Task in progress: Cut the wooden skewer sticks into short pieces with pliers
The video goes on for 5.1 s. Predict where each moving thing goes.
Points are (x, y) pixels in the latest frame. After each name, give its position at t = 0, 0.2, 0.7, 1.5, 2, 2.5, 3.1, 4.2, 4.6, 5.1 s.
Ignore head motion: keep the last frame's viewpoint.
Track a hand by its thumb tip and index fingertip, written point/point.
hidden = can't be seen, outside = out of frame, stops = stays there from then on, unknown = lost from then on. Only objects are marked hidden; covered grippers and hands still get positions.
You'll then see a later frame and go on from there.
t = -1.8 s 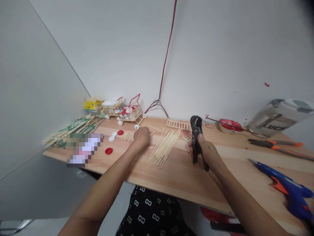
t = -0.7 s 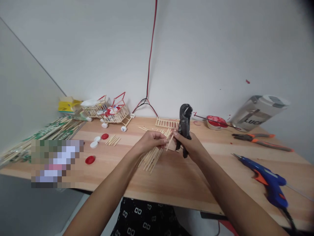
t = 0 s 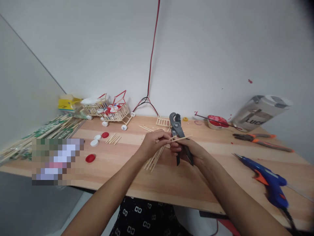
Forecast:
black cutting pliers: (178, 133) (183, 130) (188, 126) (183, 130) (186, 129) (187, 128) (185, 128) (178, 139) (176, 141) (176, 143)
wooden skewer stick: (179, 139) (176, 134) (176, 136) (175, 137) (177, 137) (177, 138) (175, 138) (162, 132) (165, 138) (166, 138)
left hand: (171, 141)/(172, 142) (172, 140)/(169, 142) (174, 143)/(173, 147) (176, 145)/(175, 151) (180, 149)/(177, 154) (175, 143)/(180, 152) (176, 143)/(176, 149) (164, 136)/(162, 142) (166, 141)/(164, 146) (167, 144)/(164, 149)
right hand: (173, 138)/(172, 139) (176, 134)/(175, 134) (175, 133)/(177, 137) (173, 135)/(176, 142) (177, 134)/(178, 144) (176, 134)/(179, 144) (174, 135)/(177, 142) (177, 141)/(177, 152) (176, 143)/(178, 156) (176, 147)/(178, 157)

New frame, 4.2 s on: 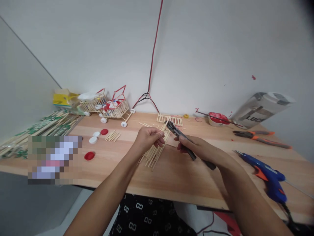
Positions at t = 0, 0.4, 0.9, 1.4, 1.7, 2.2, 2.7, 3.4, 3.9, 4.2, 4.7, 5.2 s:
black cutting pliers: (181, 136) (178, 138) (179, 140) (178, 138) (177, 138) (175, 137) (175, 134) (187, 130) (182, 123) (183, 123) (186, 123) (182, 125)
wooden skewer stick: (164, 129) (167, 135) (168, 136) (167, 136) (166, 136) (166, 136) (166, 133) (169, 135) (170, 139) (172, 139) (171, 135) (170, 138)
left hand: (166, 133)/(164, 139) (169, 138)/(166, 144) (169, 141)/(166, 146) (166, 141)/(164, 147) (165, 140)/(163, 147) (165, 139)/(164, 147) (165, 136)/(164, 144) (170, 138)/(171, 141) (169, 137)/(173, 147) (174, 146)/(175, 147) (172, 139)/(173, 143) (171, 139)/(171, 142)
right hand: (179, 138)/(179, 149) (179, 140)/(180, 153) (179, 144)/(180, 154) (176, 144)/(184, 154) (176, 143)/(183, 152) (176, 141)/(184, 153) (176, 139)/(183, 150) (184, 132)/(180, 140) (173, 130)/(176, 137) (174, 131)/(178, 138) (177, 130)/(174, 130) (175, 135)/(169, 128)

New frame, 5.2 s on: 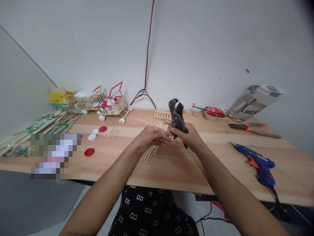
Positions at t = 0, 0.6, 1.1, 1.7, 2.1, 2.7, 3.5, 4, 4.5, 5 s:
black cutting pliers: (178, 119) (175, 120) (176, 119) (179, 120) (176, 119) (184, 117) (189, 116) (187, 116) (183, 117) (184, 117)
wooden skewer stick: (167, 132) (166, 133) (167, 132) (168, 134) (167, 132) (107, 131) hidden hidden hidden hidden
wooden skewer stick: (148, 121) (148, 121) (148, 121) (148, 121) (148, 121) (148, 121) (148, 121) (147, 120) (170, 125) (172, 129)
left hand: (167, 132)/(168, 136) (168, 134)/(169, 137) (170, 135)/(169, 137) (169, 134)/(171, 137) (169, 136)/(167, 138) (105, 132)/(107, 133) (142, 120)/(143, 121) (144, 121)/(146, 122) (172, 130)/(166, 130) (170, 131)/(172, 134)
right hand: (171, 129)/(166, 123) (170, 130)/(165, 125) (171, 129)/(167, 127) (171, 128)/(172, 130) (171, 127)/(171, 128) (175, 122)/(175, 125) (179, 120)/(177, 122) (178, 120)/(176, 123) (174, 123)/(173, 124) (174, 122)/(175, 127)

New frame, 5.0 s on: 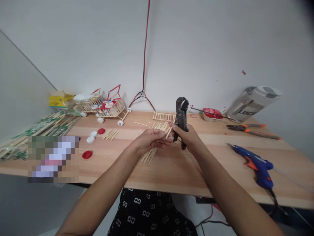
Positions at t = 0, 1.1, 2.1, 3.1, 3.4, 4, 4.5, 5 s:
left hand: (167, 133)/(169, 137) (170, 137)/(172, 139) (169, 134)/(171, 139) (171, 136)/(172, 141) (171, 136)/(170, 140) (171, 138)/(172, 141) (167, 131)/(170, 141) (170, 136)/(169, 141)
right hand: (171, 124)/(172, 129) (172, 125)/(173, 131) (172, 124)/(173, 131) (171, 125)/(173, 132) (170, 127)/(173, 134) (171, 126)/(172, 133) (169, 128)/(172, 135) (167, 129)/(171, 136)

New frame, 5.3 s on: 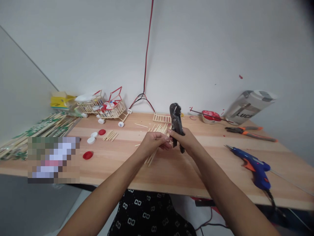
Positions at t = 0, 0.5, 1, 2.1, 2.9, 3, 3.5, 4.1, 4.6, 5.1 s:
black cutting pliers: (177, 123) (179, 123) (176, 123) (175, 124) (173, 129) (169, 132) (166, 134) (165, 135) (164, 134) (168, 133)
wooden skewer stick: (169, 134) (170, 134) (169, 135) (167, 132) (152, 122) (152, 123) (156, 130) (155, 133) (155, 132) (160, 132)
left hand: (171, 137)/(170, 142) (172, 140)/(171, 142) (167, 132)/(167, 136) (170, 137)/(166, 138) (153, 129)/(151, 130) (152, 131)/(151, 132) (157, 137)/(155, 138) (153, 139)/(154, 143) (150, 138)/(151, 142) (156, 134)/(155, 137)
right hand: (168, 130)/(172, 137) (170, 129)/(172, 136) (168, 131)/(171, 137) (167, 130)/(172, 136) (173, 131)/(172, 141) (171, 135)/(171, 147) (168, 139)/(166, 148) (166, 140)/(166, 150) (165, 140)/(172, 151) (169, 138)/(174, 151)

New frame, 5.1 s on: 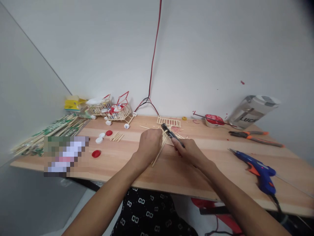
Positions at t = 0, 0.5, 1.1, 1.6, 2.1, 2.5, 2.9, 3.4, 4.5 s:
black cutting pliers: (171, 134) (174, 133) (181, 134) (180, 134) (180, 135) (178, 136) (178, 136) (178, 134) (198, 126)
wooden skewer stick: (164, 133) (166, 132) (157, 132) (156, 133) (148, 130) (113, 136) hidden hidden hidden
wooden skewer stick: (145, 127) (145, 127) (145, 127) (145, 127) (145, 127) (145, 127) (145, 127) (145, 127) (179, 130)
left hand: (160, 135)/(159, 138) (162, 133)/(162, 136) (158, 135)/(159, 136) (157, 138)/(157, 138) (147, 135)/(146, 136) (111, 137)/(112, 138) (116, 132)/(117, 133) (140, 126)/(141, 128) (175, 136)/(171, 135)
right hand: (172, 139)/(177, 152) (175, 138)/(178, 150) (184, 132)/(177, 143) (183, 133)/(176, 144) (181, 134)/(176, 145) (181, 135)/(176, 145) (180, 134)/(175, 145) (180, 133)/(176, 145) (188, 128)/(184, 129)

